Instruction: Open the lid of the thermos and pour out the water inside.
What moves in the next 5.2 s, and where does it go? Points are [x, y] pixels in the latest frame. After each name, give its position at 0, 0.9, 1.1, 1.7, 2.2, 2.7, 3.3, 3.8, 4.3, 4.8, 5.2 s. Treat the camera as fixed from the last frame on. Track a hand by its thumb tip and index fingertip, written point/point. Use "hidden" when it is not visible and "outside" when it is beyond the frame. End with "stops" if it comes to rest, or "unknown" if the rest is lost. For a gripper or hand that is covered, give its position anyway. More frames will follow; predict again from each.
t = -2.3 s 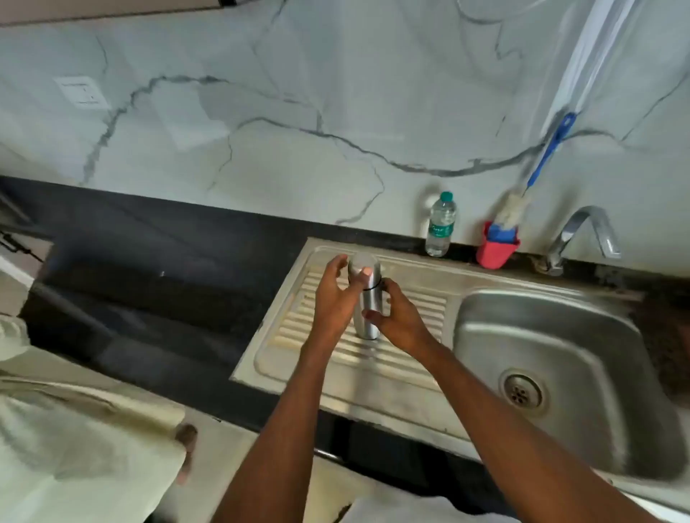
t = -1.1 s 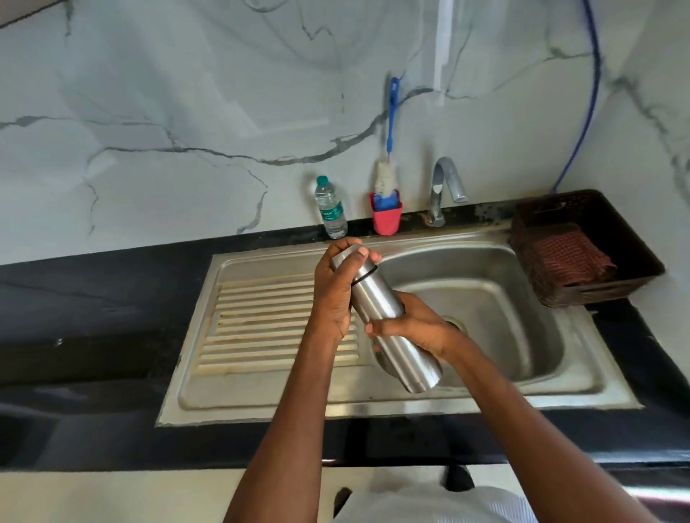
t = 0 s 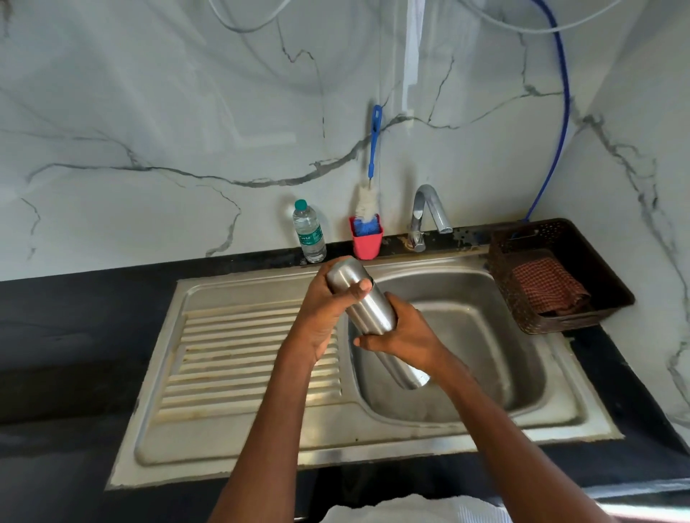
steel thermos body: [385, 332] [360, 340] [345, 345] [315, 359] [349, 360] [390, 335] [398, 329] [395, 321] [398, 322] [392, 318] [393, 313]
steel cup lid with black interior: [348, 277] [293, 281] [275, 322] [256, 362] stops
black thermos stopper: hidden [331, 286] [318, 291] [291, 308] [314, 299] [357, 277] [374, 272] [362, 269] [361, 265] [354, 262] [358, 260]
left hand: [373, 286]/[358, 261] [287, 272]/[292, 267] [282, 323]/[274, 310] [278, 374]/[246, 345] [338, 296]/[339, 288] [382, 269]/[375, 264] [378, 285]/[369, 254] [372, 274]/[360, 246] [388, 273]/[370, 252] [377, 262]/[359, 239] [368, 273]/[363, 241]
right hand: [357, 342]/[371, 307] [332, 351]/[351, 317] [317, 357]/[337, 320] [287, 373]/[306, 334] [328, 372]/[331, 330] [362, 344]/[381, 314] [372, 337]/[380, 300] [370, 333]/[377, 296] [369, 329]/[377, 296] [362, 328]/[374, 293] [364, 324]/[374, 287]

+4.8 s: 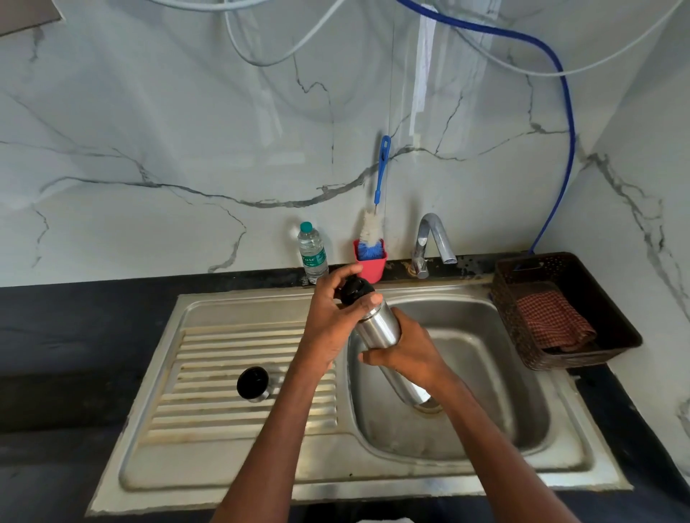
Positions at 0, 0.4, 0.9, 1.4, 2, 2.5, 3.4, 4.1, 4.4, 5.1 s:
steel thermos body: [392, 348] [393, 343] [382, 351] [356, 394] [356, 393] [425, 358] [465, 375] [463, 348] [459, 320] [462, 324]
black thermos stopper: [356, 290] [361, 288] [322, 299] [284, 415] [283, 427] stops
left hand: [380, 292]/[362, 267] [370, 301]/[366, 269] [323, 290]/[318, 291] [314, 420]/[291, 400] [310, 435]/[279, 406] [299, 409]/[289, 394] [345, 416]/[344, 341] [345, 415]/[347, 339] [345, 413]/[338, 335] [347, 413]/[339, 336]
right hand: [361, 358]/[375, 321] [363, 354]/[375, 315] [360, 368]/[372, 332] [334, 418]/[344, 372] [327, 411]/[348, 355] [403, 366]/[427, 342] [451, 402]/[437, 356] [441, 365]/[439, 344] [433, 344]/[434, 322] [439, 352]/[428, 325]

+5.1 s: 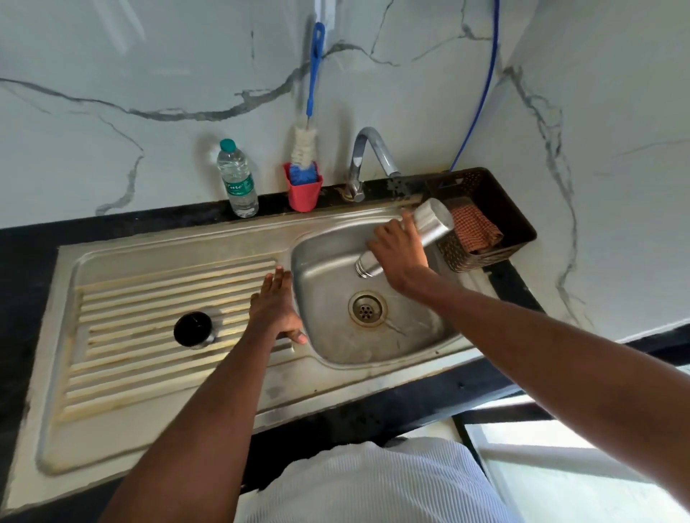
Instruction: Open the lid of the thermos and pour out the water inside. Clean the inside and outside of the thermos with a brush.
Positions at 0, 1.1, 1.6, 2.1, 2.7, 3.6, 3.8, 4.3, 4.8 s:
steel thermos body: [405, 237] [244, 262] [237, 278] [240, 277] [248, 233] [195, 262] [190, 268] [184, 258] [187, 261]
left hand: [303, 339]/[283, 268] [143, 333]/[146, 321] [164, 346]/[163, 339] [165, 346]/[164, 337] [164, 346]/[163, 337] [168, 350]/[162, 340] stops
right hand: [386, 266]/[373, 244] [220, 284]/[246, 236] [214, 301]/[238, 254] [219, 316]/[239, 279] [265, 241]/[235, 210] [189, 270]/[166, 261] [183, 268]/[133, 261] [158, 262]/[151, 206] [162, 274]/[173, 218]

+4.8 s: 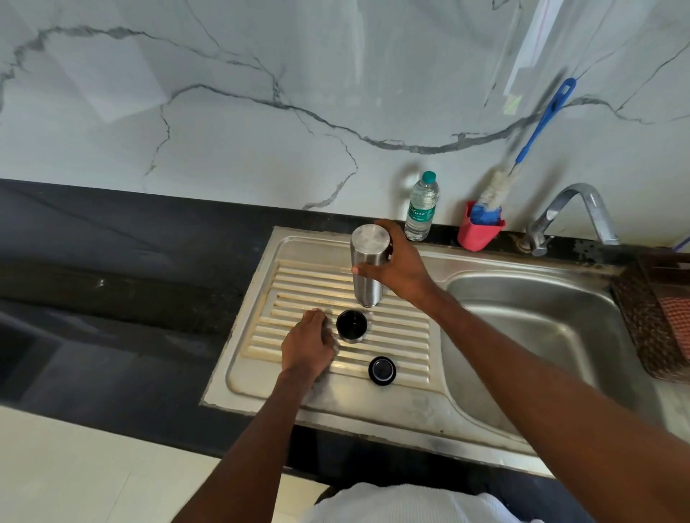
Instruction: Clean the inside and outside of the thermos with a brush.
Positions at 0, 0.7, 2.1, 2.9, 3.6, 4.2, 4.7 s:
blue and white bottle brush: [512, 168] [512, 168] [521, 165] [598, 161] [598, 192] [587, 218] [579, 236]
left hand: [328, 335]/[326, 326] [314, 305]/[318, 292] [494, 230]/[483, 202] [476, 236]/[464, 216] [473, 243]/[465, 231] [457, 252]/[452, 234] [442, 260]/[453, 246]
right hand: [354, 272]/[374, 229] [381, 277]/[407, 242] [534, 182]/[519, 192] [566, 170]/[576, 164] [565, 193]/[575, 188] [565, 207]/[572, 205] [563, 240]/[577, 206]

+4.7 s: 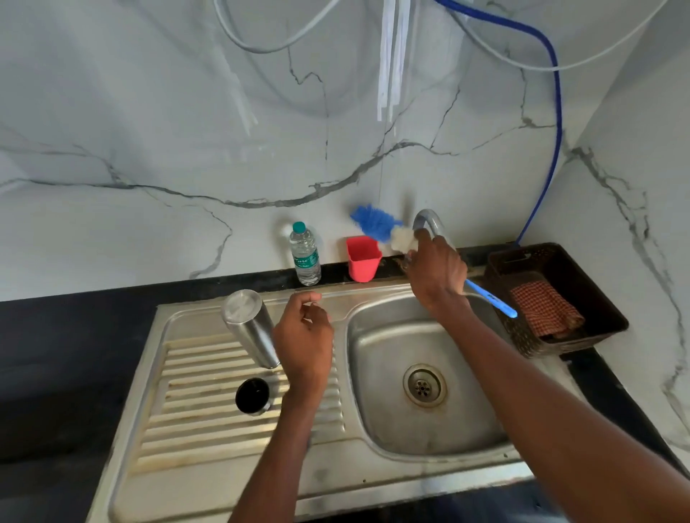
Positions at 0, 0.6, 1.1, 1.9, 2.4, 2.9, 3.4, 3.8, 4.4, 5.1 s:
steel thermos body: [252, 328] [252, 328] [254, 326] [301, 293] [295, 300] [276, 306] [308, 306] [319, 314] [307, 313] [298, 325]
blue and white bottle brush: [430, 257] [417, 287] [421, 385] [472, 368] [476, 354] [455, 357] [412, 352] [391, 347] [378, 350] [361, 354]
left hand: [314, 310]/[321, 295] [234, 346]/[194, 324] [280, 333]/[252, 320] [301, 273]/[296, 284] [301, 282]/[293, 292] [279, 284]/[273, 301] [309, 285]/[305, 297] [314, 294]/[311, 303] [303, 296]/[302, 301] [296, 306]/[298, 311]
right hand: [418, 263]/[420, 232] [413, 280]/[422, 272] [407, 364]/[419, 360] [449, 357]/[443, 345] [448, 341]/[439, 335] [426, 343]/[421, 339] [383, 341]/[388, 329] [392, 345]/[391, 358] [392, 346]/[395, 363] [377, 355]/[380, 373]

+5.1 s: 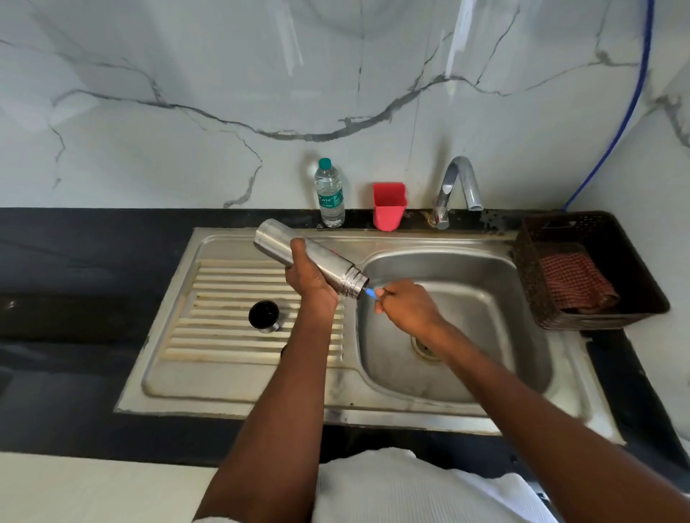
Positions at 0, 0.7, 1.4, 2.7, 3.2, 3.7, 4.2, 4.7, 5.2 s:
blue and white bottle brush: [358, 287] [373, 299] [378, 289] [380, 292] [377, 294] [366, 289] [384, 294] [376, 298] [369, 297]
left hand: [307, 237]/[312, 246] [299, 239]/[310, 246] [310, 239]/[317, 251] [301, 233]/[311, 240] [311, 233]/[323, 242] [312, 235]/[327, 242] [309, 230]/[323, 237] [309, 231]/[322, 238] [295, 233]/[308, 239]
right hand: [378, 295]/[378, 311] [386, 304]/[393, 316] [405, 301]/[401, 303] [387, 296]/[393, 309] [386, 291]/[387, 312] [379, 293]/[381, 304] [392, 290]/[394, 310] [393, 299]/[389, 314] [378, 302]/[382, 319]

